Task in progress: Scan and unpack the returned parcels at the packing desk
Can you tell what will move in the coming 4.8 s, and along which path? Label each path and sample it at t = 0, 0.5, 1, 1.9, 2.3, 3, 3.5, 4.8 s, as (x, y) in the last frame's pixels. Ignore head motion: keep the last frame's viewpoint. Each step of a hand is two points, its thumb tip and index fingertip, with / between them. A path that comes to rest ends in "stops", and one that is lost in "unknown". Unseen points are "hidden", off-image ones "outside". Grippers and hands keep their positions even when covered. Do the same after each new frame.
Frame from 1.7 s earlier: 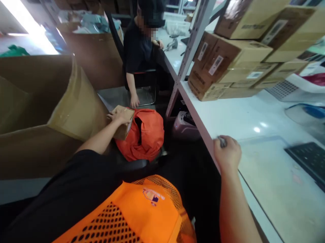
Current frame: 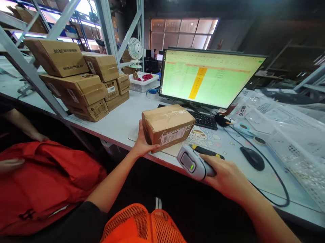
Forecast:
brown cardboard parcel: (165, 128) (166, 129) (164, 129) (159, 125) (159, 126) (159, 126) (148, 121) (172, 128)
gray barcode scanner: (196, 164) (223, 142) (226, 144) (231, 149) stops
black and yellow utility knife: (207, 152) (207, 152) (207, 152) (203, 142) (196, 135) (190, 145) (205, 155) (220, 140)
right hand: (204, 170)/(196, 157) (220, 146)/(228, 146) (201, 125)/(201, 123) (200, 133)/(193, 128) (188, 121)/(183, 118) (186, 128)/(183, 123) (201, 139)/(200, 136) (209, 124)/(210, 123)

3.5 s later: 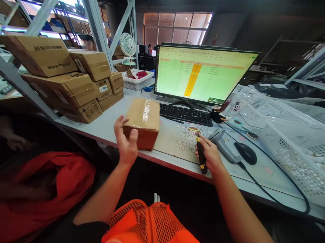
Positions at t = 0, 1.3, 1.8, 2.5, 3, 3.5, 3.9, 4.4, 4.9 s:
brown cardboard parcel: (143, 123) (167, 129) (168, 133) (166, 132) (166, 135) (169, 134) (171, 134) (162, 138) (166, 134)
black and yellow utility knife: (201, 154) (214, 140) (208, 145) (202, 151) (197, 149) stops
left hand: (133, 130)/(127, 120) (169, 129)/(165, 118) (165, 130)/(160, 123) (165, 135)/(160, 130) (166, 135)/(160, 130) (163, 134)/(161, 130) (156, 129)/(159, 125) (157, 119)/(164, 128) (131, 106)/(135, 111)
right hand: (197, 138)/(196, 135) (204, 123)/(205, 121) (153, 108)/(152, 110) (199, 144)/(198, 141) (164, 125)/(164, 113) (172, 107)/(177, 113) (173, 108)/(177, 113) (176, 115)/(166, 116) (210, 140)/(200, 130)

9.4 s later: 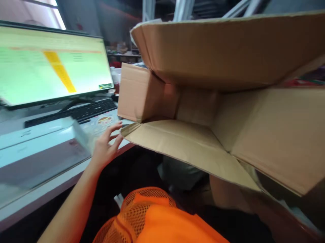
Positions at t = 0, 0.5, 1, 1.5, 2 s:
left hand: (122, 135)/(120, 128) (119, 148)/(117, 143) (118, 149)/(117, 144) (112, 152)/(113, 149) (67, 198)/(68, 191)

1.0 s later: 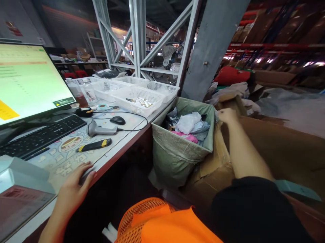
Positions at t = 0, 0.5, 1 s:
left hand: (93, 172)/(92, 167) (85, 181)/(86, 175) outside

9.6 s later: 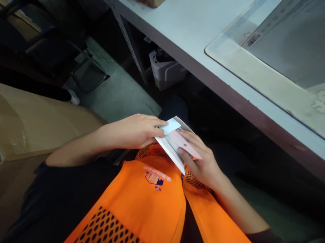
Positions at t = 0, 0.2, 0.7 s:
translucent plastic packet: (184, 144) (181, 147) (178, 153)
right hand: (180, 151)/(174, 146) (175, 154)/(171, 147) (177, 167)/(168, 150)

